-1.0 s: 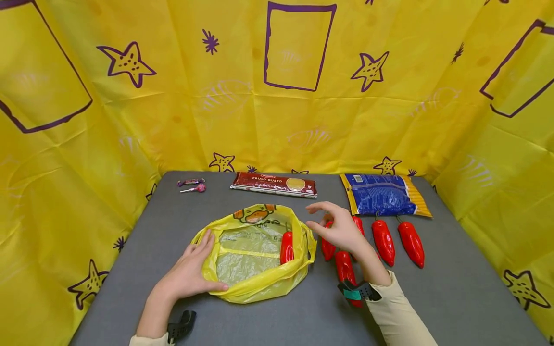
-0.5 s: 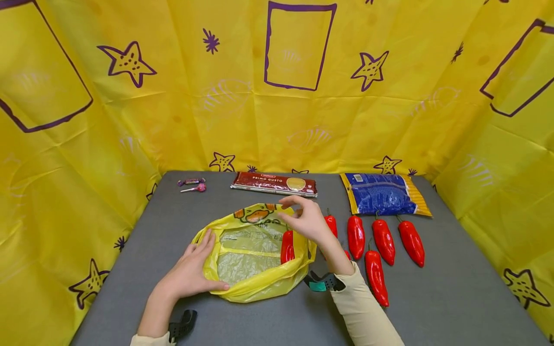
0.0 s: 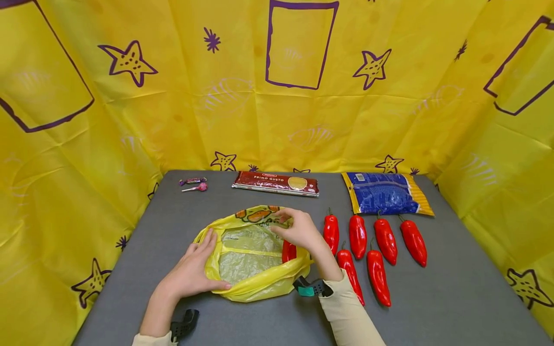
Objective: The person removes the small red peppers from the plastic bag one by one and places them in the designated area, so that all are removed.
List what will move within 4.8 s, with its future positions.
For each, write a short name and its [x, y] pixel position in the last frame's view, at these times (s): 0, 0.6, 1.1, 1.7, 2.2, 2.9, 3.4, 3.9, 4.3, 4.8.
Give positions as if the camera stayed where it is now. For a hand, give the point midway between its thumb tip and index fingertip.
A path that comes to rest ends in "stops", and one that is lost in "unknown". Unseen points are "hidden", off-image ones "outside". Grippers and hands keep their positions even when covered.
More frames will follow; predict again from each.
small red pepper: [289, 252] [283, 249] [278, 249] [278, 246] [276, 242] [282, 230] [317, 232] [365, 243] [407, 260] [409, 276]
right hand: [269, 224] [273, 235] [267, 245] [267, 237] [265, 231] [273, 214] [309, 216] [361, 226] [403, 242] [404, 261]

